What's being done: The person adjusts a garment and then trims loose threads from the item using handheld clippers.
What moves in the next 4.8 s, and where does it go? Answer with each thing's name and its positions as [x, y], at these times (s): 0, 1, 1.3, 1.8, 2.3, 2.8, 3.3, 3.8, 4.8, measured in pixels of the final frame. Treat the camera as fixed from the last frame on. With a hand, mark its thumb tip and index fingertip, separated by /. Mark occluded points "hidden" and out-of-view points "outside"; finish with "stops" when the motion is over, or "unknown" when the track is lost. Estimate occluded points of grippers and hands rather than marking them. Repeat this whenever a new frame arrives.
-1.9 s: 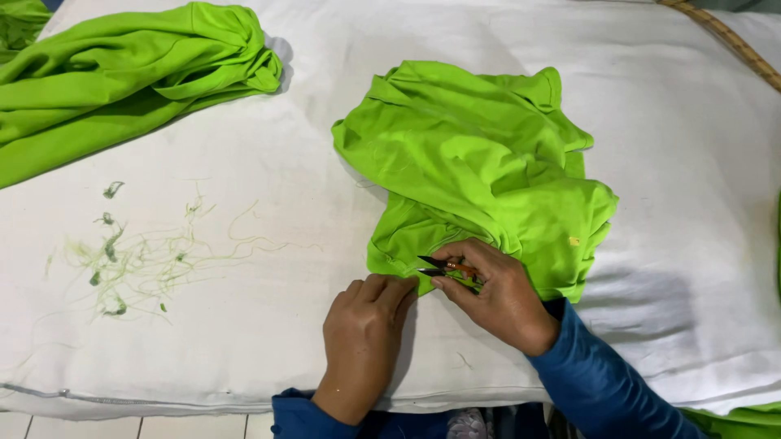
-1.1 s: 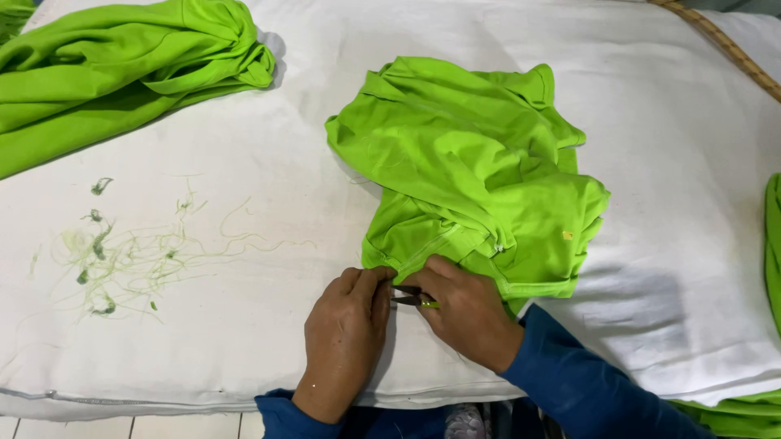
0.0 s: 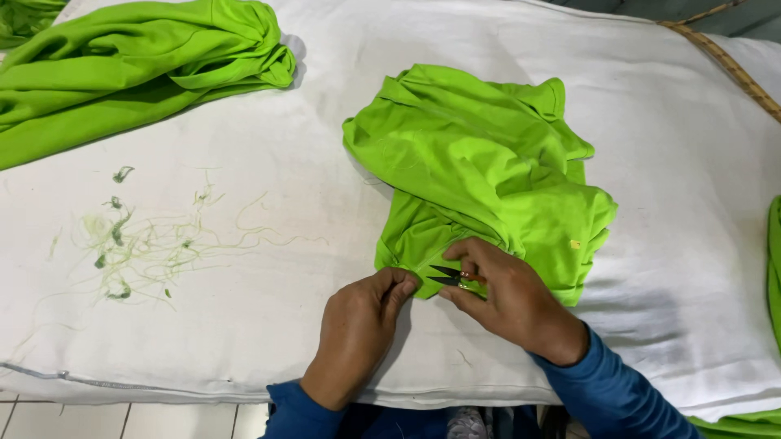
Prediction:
small thread clippers: [456, 278] [452, 290] [451, 289] [447, 290] [448, 289] [465, 274] [427, 276] [432, 280] [565, 228]
left hand: [412, 285]/[410, 284] [67, 250]/[64, 245] [42, 259]/[23, 212] [397, 245]/[394, 231] [377, 234]/[378, 242] [379, 250]/[385, 258] [365, 260]/[370, 267] [359, 260]/[362, 273] [116, 218]/outside
right hand: [444, 293]/[448, 259] [435, 303]/[437, 296] [437, 302]/[436, 294] [435, 307]/[433, 283] [437, 302]/[436, 280] [451, 289]/[451, 269] [422, 284]/[418, 270] [418, 289]/[418, 277] [553, 242]/[565, 214]

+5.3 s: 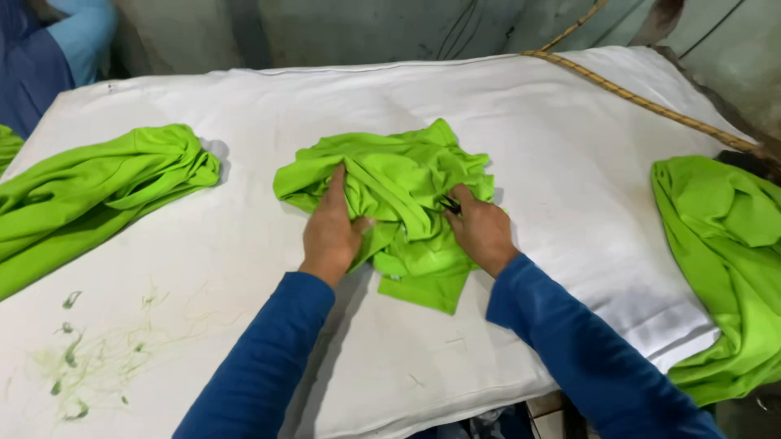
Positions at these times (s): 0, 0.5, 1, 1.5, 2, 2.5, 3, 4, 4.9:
lime green polo shirt: [393, 201] [386, 177] [388, 176] [392, 167] [394, 163] [396, 160] [392, 161] [383, 184] [395, 166]
small thread clippers: [451, 205] [461, 166] [445, 168] [444, 170] [433, 188] [421, 222] [421, 213] [463, 189] [468, 182]
left hand: [370, 219]/[338, 164] [349, 177]/[343, 186] [358, 205]/[352, 186] [398, 179]/[401, 179] [393, 187]/[398, 186] [386, 183]/[393, 181] [394, 185]/[396, 183] [148, 286]/[143, 290] [415, 209]/[422, 178]
right hand: [447, 213]/[453, 200] [432, 167]/[445, 136] [430, 172]/[435, 185] [427, 171]/[427, 178] [422, 183]/[419, 170] [413, 200]/[399, 201] [416, 192]/[411, 200] [461, 173]/[447, 173] [444, 194]/[446, 178]

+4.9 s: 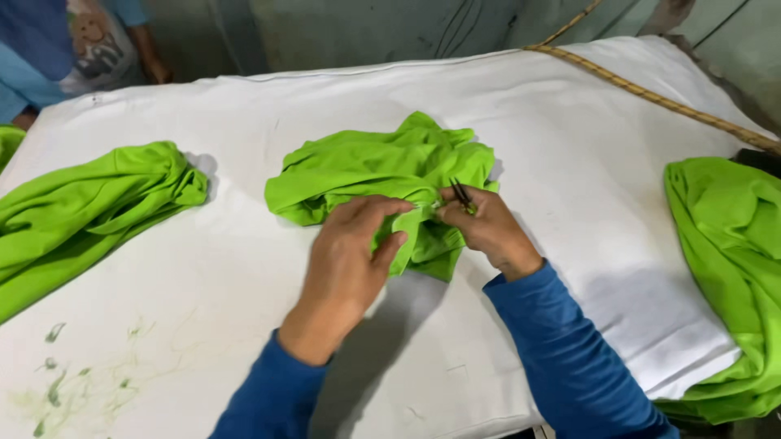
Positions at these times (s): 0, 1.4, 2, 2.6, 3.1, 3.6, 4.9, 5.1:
lime green polo shirt: [384, 183] [397, 183] [390, 184] [387, 195] [371, 207] [383, 197] [384, 194] [370, 200]
small thread clippers: [463, 198] [471, 219] [462, 220] [489, 189] [439, 233] [454, 223] [474, 175] [459, 175]
left hand: [404, 235]/[410, 204] [443, 216]/[448, 218] [436, 218]/[442, 221] [288, 250]/[285, 248] [54, 406]/[22, 402] [281, 245]/[273, 242] [79, 348]/[6, 317] [317, 291]/[315, 266]
right hand: [438, 212]/[440, 193] [465, 234]/[462, 218] [451, 233]/[450, 222] [480, 204]/[479, 185] [423, 259]/[411, 228] [436, 243]/[431, 220] [459, 186]/[452, 181] [441, 183]/[454, 189]

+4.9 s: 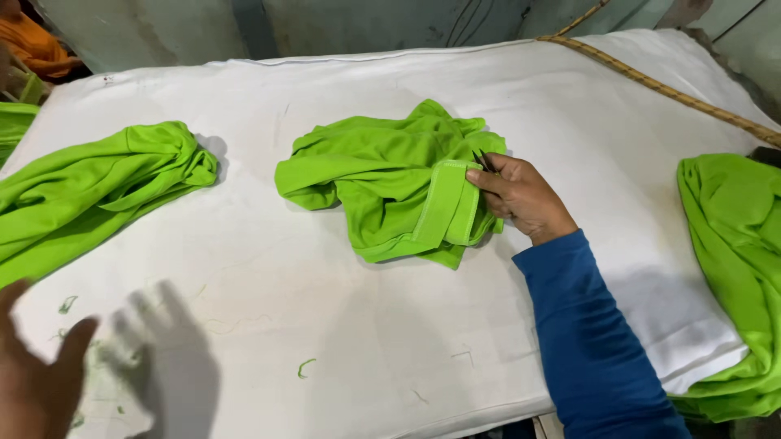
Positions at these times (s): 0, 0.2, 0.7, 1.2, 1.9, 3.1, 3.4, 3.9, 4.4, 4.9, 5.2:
small thread clippers: [484, 165] [470, 163] [482, 168] [468, 169] [477, 171] [455, 192] [460, 192] [439, 225] [438, 225] [446, 219] [442, 218]
left hand: [90, 320]/[20, 285] [324, 272]/[323, 248] [235, 273]/[244, 272] outside [452, 218]/[406, 157] [419, 226]/[421, 226] [410, 221]/[413, 222] [403, 218]/[405, 220] [404, 219]/[407, 221] [245, 282]/[242, 284] [31, 390]/[32, 386]
right hand: [468, 175]/[462, 170] [451, 171]/[464, 177] [464, 175]/[474, 182] [452, 175]/[467, 190] [459, 177]/[459, 178] [434, 197]/[431, 204] [439, 194]/[445, 168] [435, 232]/[434, 219] [434, 228]/[434, 225] [436, 224]/[441, 218] [432, 227]/[437, 219]

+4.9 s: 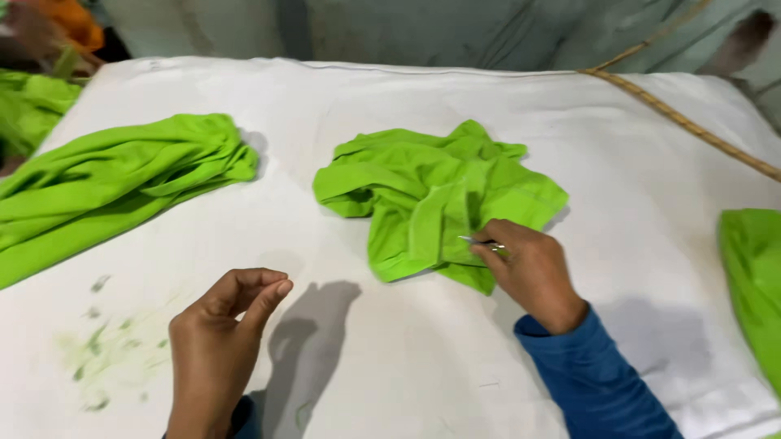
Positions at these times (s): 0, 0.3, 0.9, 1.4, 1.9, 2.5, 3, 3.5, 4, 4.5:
lime green polo shirt: [437, 199] [437, 199] [437, 199] [437, 195] [439, 197] [444, 191] [443, 192] [448, 190] [448, 196] [455, 195]
small thread clippers: [486, 244] [480, 242] [507, 242] [503, 223] [532, 227] [434, 268] [432, 300] [492, 239] [500, 242] hidden
left hand: [286, 286]/[281, 287] [65, 370]/[65, 366] [310, 300]/[300, 269] [395, 224]/[391, 185] [367, 199]/[374, 176] [390, 218]/[383, 192] [396, 212]/[394, 219] [416, 228]/[416, 231] [401, 243]/[379, 216] [334, 351]/[351, 335]
right hand: [475, 248]/[480, 243] [469, 250]/[475, 242] [475, 250]/[485, 219] [482, 227]/[482, 239] [511, 205]/[497, 195] [426, 254]/[423, 252] [415, 289]/[415, 287] [463, 244]/[456, 239] [466, 244]/[471, 247] [369, 373]/[346, 346]

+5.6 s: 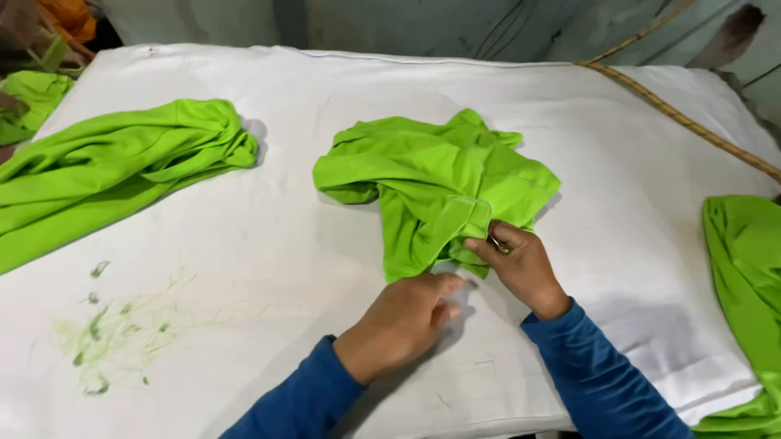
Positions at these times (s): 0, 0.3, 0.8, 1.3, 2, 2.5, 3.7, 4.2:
lime green polo shirt: [436, 185] [442, 180] [438, 175] [442, 177] [432, 191] [419, 190] [457, 176] [450, 173]
small thread clippers: [498, 244] [511, 225] [511, 232] [516, 226] [527, 204] [516, 175] [598, 178] [486, 214]
left hand: [454, 309]/[465, 286] [439, 232]/[447, 225] [452, 245]/[458, 251] [405, 216]/[412, 230] [31, 355]/[37, 344] [403, 294]/[379, 235] [408, 193]/[393, 198] [430, 198]/[427, 210]
right hand: [467, 242]/[509, 253] [495, 221]/[495, 244] [493, 223]/[496, 252] [498, 217]/[500, 243] [510, 196]/[519, 216] [504, 164]/[505, 180] [574, 165]/[572, 166] [467, 212]/[471, 225]

